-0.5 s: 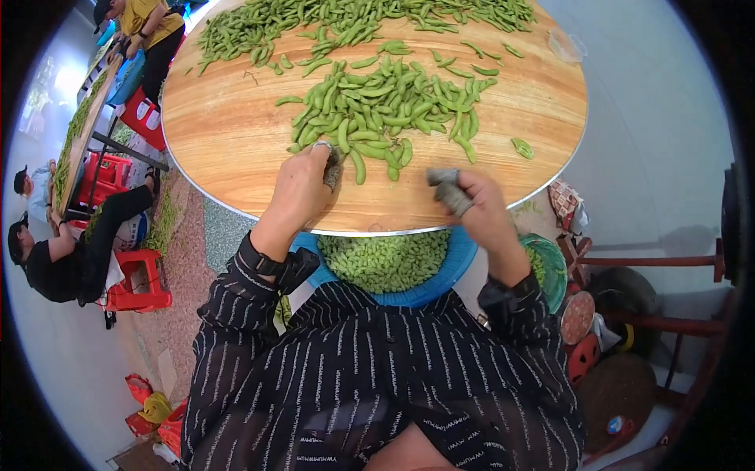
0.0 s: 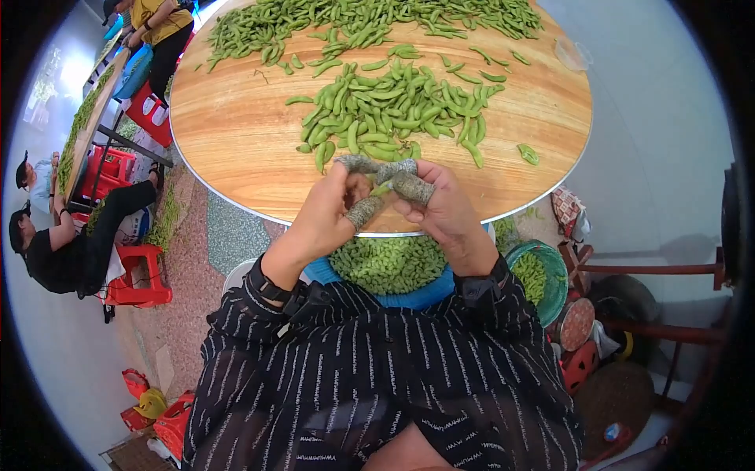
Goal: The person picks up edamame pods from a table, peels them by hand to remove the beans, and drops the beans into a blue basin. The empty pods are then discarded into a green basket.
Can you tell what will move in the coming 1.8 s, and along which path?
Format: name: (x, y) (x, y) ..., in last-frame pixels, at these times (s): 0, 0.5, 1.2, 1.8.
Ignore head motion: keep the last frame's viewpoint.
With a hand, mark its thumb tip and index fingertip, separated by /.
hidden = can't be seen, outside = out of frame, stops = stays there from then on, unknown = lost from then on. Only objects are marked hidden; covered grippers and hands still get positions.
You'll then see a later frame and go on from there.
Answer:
green edamame pod: (382, 187) (390, 193) (396, 189) (396, 196)
left hand: (378, 199)/(368, 178) (383, 208)/(377, 188) (393, 210)/(387, 186) (392, 213)/(386, 193)
right hand: (400, 181)/(388, 174) (412, 200)/(401, 195) (413, 195)/(401, 193) (420, 198)/(410, 195)

